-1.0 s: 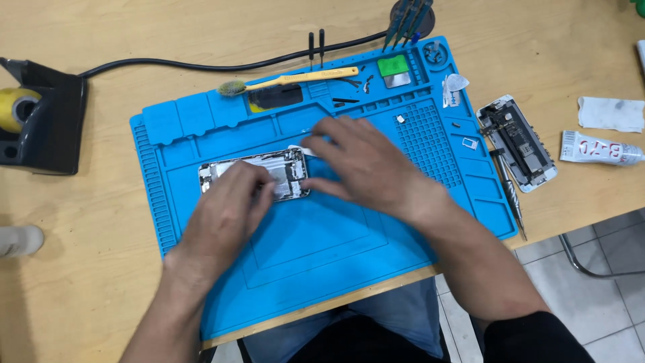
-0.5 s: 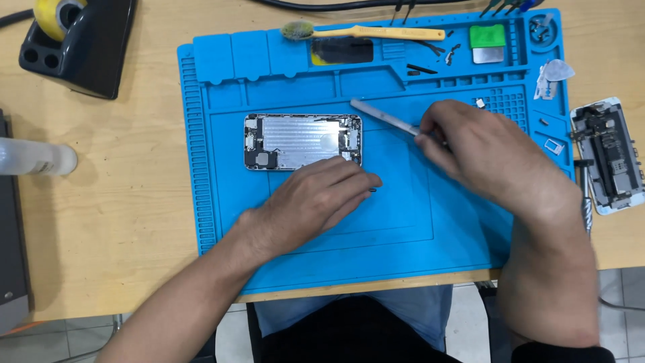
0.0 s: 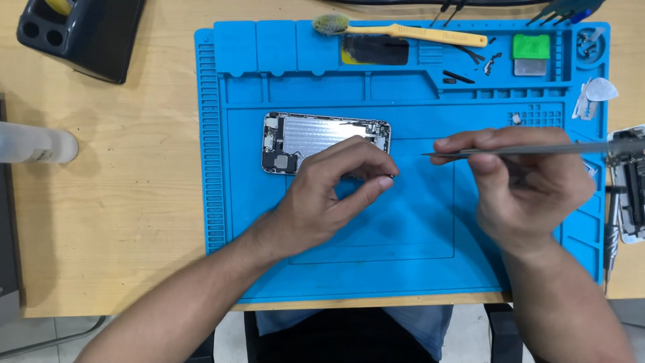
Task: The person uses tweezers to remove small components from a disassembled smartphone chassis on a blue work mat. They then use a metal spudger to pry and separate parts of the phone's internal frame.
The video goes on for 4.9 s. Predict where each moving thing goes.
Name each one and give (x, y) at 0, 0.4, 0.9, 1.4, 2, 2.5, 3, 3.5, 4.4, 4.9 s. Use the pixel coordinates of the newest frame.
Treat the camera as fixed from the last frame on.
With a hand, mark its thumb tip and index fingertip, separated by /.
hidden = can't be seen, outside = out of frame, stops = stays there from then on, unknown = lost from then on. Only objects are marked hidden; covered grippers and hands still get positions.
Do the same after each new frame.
metal tweezers: (529, 149) (501, 214) (484, 242) (481, 246) (493, 197) (490, 185) (461, 187) (459, 181) (445, 213) (451, 143)
tiny dark phone component: (391, 176) (386, 165) (386, 165) (385, 166) (379, 153) (384, 160) (387, 162) (386, 165) hidden hidden
left hand: (390, 182)/(397, 173) (380, 172)/(387, 160) (378, 170)/(385, 162) (380, 173)/(387, 166) (376, 162)/(376, 158) (380, 167)/(384, 158) (382, 170)/(383, 161) (382, 173)/(379, 166) (384, 174)/(383, 167) (386, 169)/(386, 160)
right hand: (474, 154)/(484, 137) (451, 199)/(456, 188) (428, 208)/(433, 204) (424, 208)/(423, 204) (427, 182)/(441, 169) (408, 162)/(406, 149) (394, 165)/(394, 162) (388, 168)/(388, 164) (394, 165)/(399, 166) (394, 163)/(394, 169)

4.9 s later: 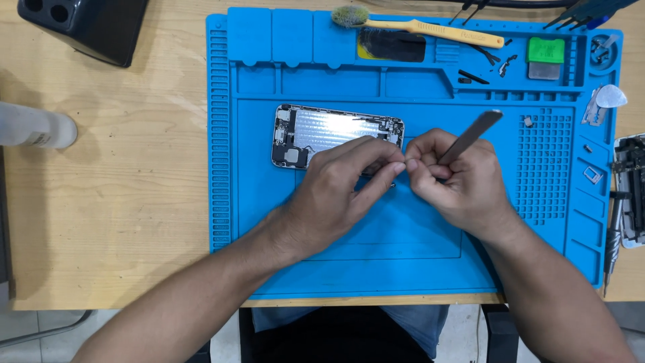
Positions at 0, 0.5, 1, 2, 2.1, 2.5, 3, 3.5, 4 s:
metal tweezers: (464, 142) (492, 121) (484, 162) (505, 134) (508, 138) (496, 142) (472, 188) (477, 186) (454, 183)
left hand: (400, 167)/(400, 157) (399, 159)/(403, 150) (392, 162)/(399, 130) (401, 158)/(401, 153) (400, 162)/(396, 157) (399, 166)/(396, 160) (399, 168)/(396, 158) (396, 164)/(393, 162) (392, 161)/(384, 166)
right hand: (405, 160)/(404, 167) (404, 153)/(406, 155) (408, 160)/(401, 150) (410, 160)/(407, 156) (408, 160)/(407, 156) (412, 158)/(408, 155) (409, 162)/(413, 156) (406, 166)/(410, 165) (401, 166)/(407, 161)

